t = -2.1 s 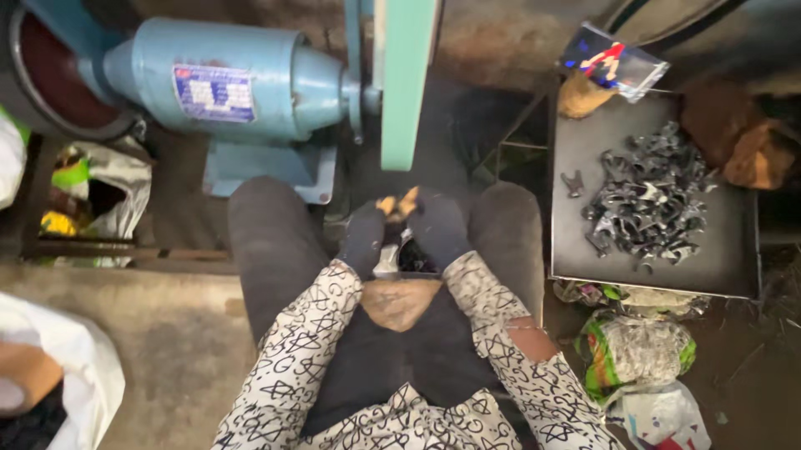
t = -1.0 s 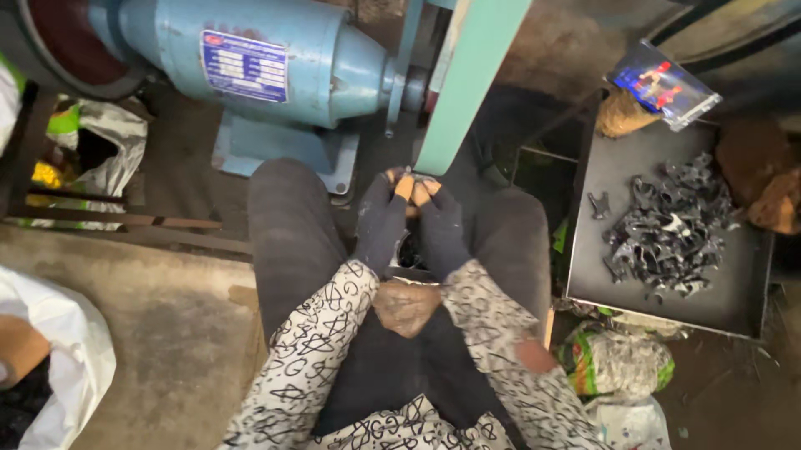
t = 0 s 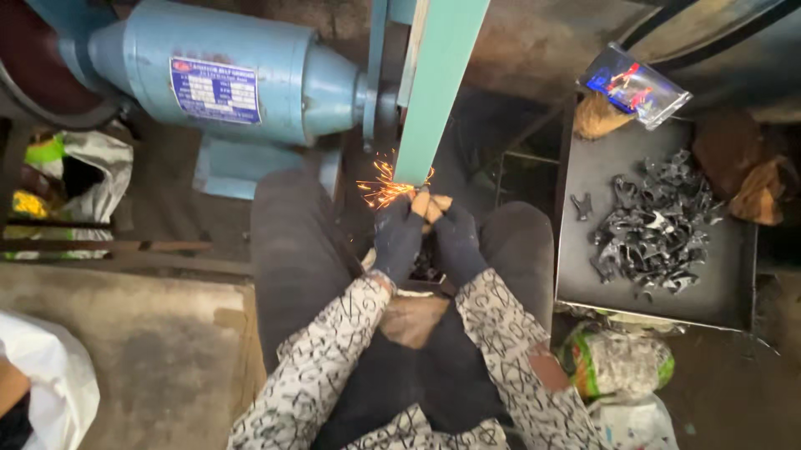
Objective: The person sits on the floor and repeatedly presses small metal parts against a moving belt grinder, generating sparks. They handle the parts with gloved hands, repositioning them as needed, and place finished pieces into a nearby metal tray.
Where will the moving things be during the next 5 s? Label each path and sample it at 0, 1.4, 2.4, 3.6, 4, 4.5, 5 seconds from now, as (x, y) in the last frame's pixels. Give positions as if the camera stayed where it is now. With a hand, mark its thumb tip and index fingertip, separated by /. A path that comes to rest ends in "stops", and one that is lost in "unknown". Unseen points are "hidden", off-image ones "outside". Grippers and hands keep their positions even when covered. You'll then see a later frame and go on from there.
small forked metal part: hidden hidden hidden (401, 236) (424, 191) (402, 197) (395, 189)
left hand: (423, 194)/(425, 201) (395, 199)/(404, 202) (397, 201)/(414, 200) (399, 221)/(399, 221) (423, 200)/(423, 193) (392, 200)/(394, 191) (386, 194)/(393, 194)
right hand: (430, 204)/(423, 201) (402, 213)/(394, 198) (408, 198)/(406, 195) (409, 229)/(410, 222) (431, 189)/(432, 179) (405, 210)/(400, 208) (395, 198)/(393, 194)

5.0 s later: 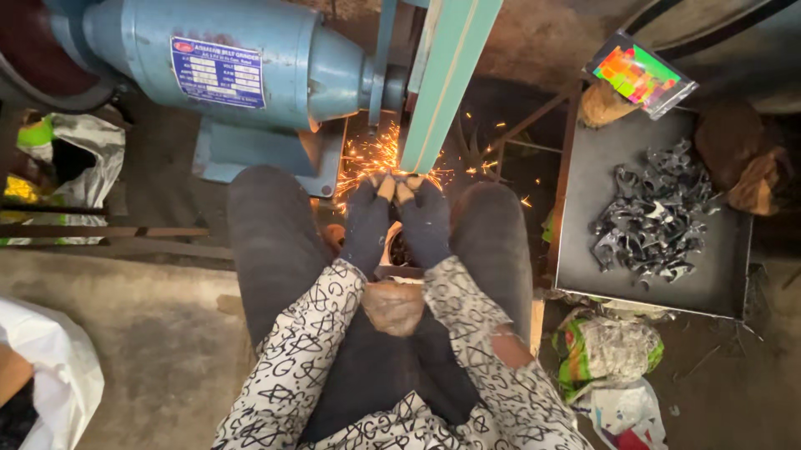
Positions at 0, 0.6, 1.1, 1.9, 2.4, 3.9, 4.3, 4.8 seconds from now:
small forked metal part: (398, 176) (421, 180) (413, 179) (412, 194) (410, 204) hidden hidden hidden
crumpled brown cloth: (741, 156) (741, 156) (741, 156) (741, 156) (741, 156) (741, 156) (719, 138) (715, 150)
left hand: (389, 182)/(395, 182) (429, 182)/(427, 192) (410, 183)/(417, 184) (395, 191)/(407, 192) (400, 199)/(402, 200) (423, 236)/(407, 210) (456, 229)/(439, 207) (467, 241)/(451, 220)
right hand: (398, 185)/(396, 181) (433, 194)/(422, 191) (413, 190)/(404, 183) (402, 212)/(397, 187) (400, 227)/(405, 190) (664, 161)/(715, 153) (685, 143)/(721, 138) (706, 160)/(723, 154)

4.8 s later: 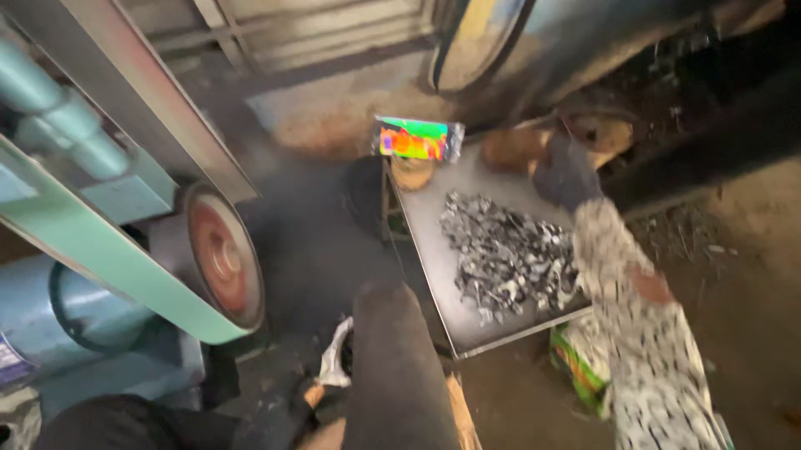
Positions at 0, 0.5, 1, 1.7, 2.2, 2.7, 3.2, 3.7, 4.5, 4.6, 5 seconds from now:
small forked metal part: hidden hidden hidden (387, 273) (268, 363) (272, 321) (277, 322) (245, 330) (278, 320) (277, 324) (264, 329)
left hand: (370, 342)/(352, 325) (323, 384)/(309, 362) (325, 378)/(315, 351) (322, 365)/(319, 342) (274, 348)/(271, 330) (270, 331)/(282, 330) (279, 333)/(278, 323) (237, 335)/(242, 329) (278, 324)/(290, 323) (276, 331)/(289, 327) (267, 332)/(276, 331)
right hand: (529, 164)/(540, 152) (542, 226)/(570, 207) (507, 266)/(526, 248) (396, 284)/(392, 275) (269, 363)/(270, 351) (277, 329)/(276, 325) (285, 328)/(284, 321) (243, 342)/(242, 332) (290, 327)/(285, 329) (290, 331)/(287, 330) (273, 338)/(264, 329)

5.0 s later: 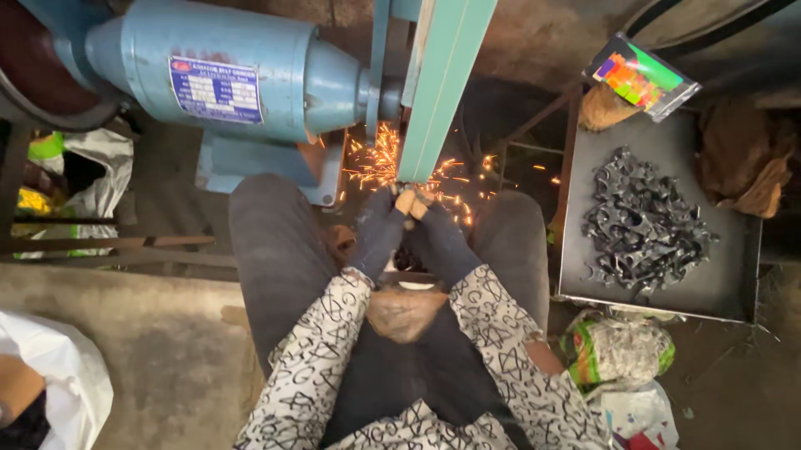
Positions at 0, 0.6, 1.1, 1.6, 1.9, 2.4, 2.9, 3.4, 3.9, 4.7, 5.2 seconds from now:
small forked metal part: (408, 189) (405, 200) (414, 192) (412, 208) (414, 192) (413, 186) hidden hidden hidden hidden hidden
small forked metal part: hidden hidden hidden hidden hidden hidden hidden (548, 175) (392, 235) (429, 186) (403, 182)
left hand: (411, 193)/(413, 196) (404, 204)/(406, 203) (400, 194)/(411, 195) (398, 206)/(417, 208) (395, 204)/(415, 202) (404, 194)/(405, 195) (439, 241)/(428, 215) (442, 231)/(441, 221) (392, 233)/(387, 221) (432, 194)/(432, 193) (393, 187)/(399, 183)
right hand: (416, 200)/(408, 189) (408, 219)/(406, 194) (411, 204)/(403, 186) (402, 219)/(395, 192) (409, 198)/(407, 192) (412, 198)/(409, 192) (598, 207)/(613, 203) (562, 184)/(565, 164) (394, 261)/(397, 234) (438, 173)/(440, 161) (404, 195)/(401, 189)

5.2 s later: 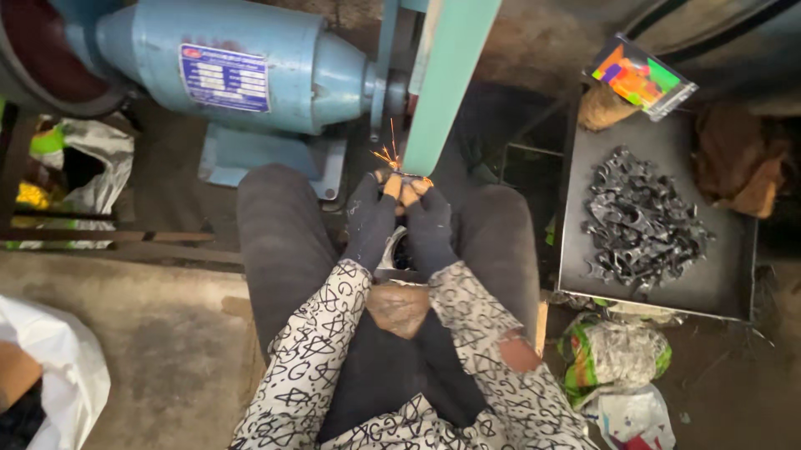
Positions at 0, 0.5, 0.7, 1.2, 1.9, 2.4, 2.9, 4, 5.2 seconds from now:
small forked metal part: (405, 177) (404, 193) (412, 211) (421, 185) (397, 183) (418, 200) (415, 209) (413, 181) hidden
left hand: (395, 181)/(401, 178) (393, 190)/(398, 192) (405, 195)/(401, 192) (425, 187)/(424, 192) (392, 188)/(396, 183) (403, 198)/(413, 199) (408, 203)/(412, 203) (406, 187)/(405, 188) (405, 218)/(396, 211)
right hand: (406, 190)/(403, 184) (418, 203)/(421, 199) (421, 211)/(412, 216) (426, 200)/(418, 202) (408, 199)/(413, 183) (405, 220)/(400, 196) (402, 232)/(397, 200) (417, 194)/(419, 185) (406, 224)/(406, 216)

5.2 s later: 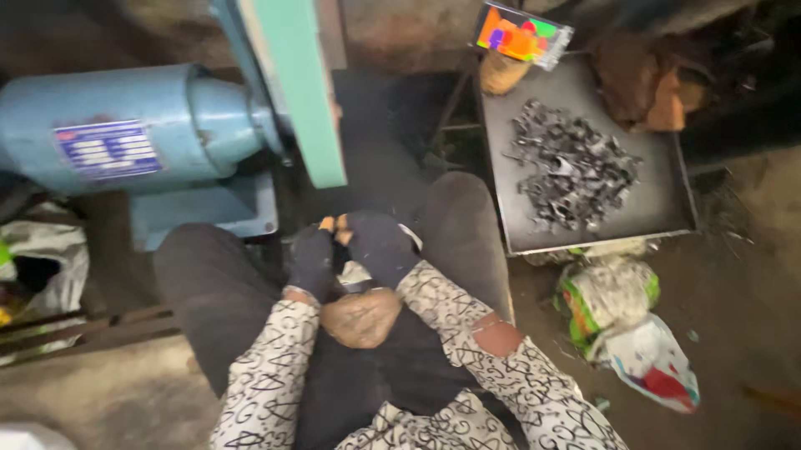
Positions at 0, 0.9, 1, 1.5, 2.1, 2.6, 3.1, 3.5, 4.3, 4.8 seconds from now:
small forked metal part: (337, 235) (351, 199) (335, 195) (329, 195) (360, 189) (342, 194) (324, 201) (347, 204) (343, 196) (345, 203)
left hand: (349, 229)/(341, 225) (338, 202)/(342, 196) (327, 202)/(333, 196) (321, 201)/(328, 196) (357, 194)/(366, 193) (342, 197)/(349, 198) (316, 209)/(322, 204) (334, 210)/(344, 204) (329, 209)/(354, 204) (340, 204)/(344, 204)
right hand: (348, 235)/(347, 227) (356, 204)/(351, 199) (341, 206)/(335, 202) (333, 204)/(333, 199) (368, 203)/(362, 205) (349, 207)/(335, 202) (336, 213)/(329, 207) (343, 219)/(332, 203) (343, 212)/(332, 204) (349, 213)/(343, 202)

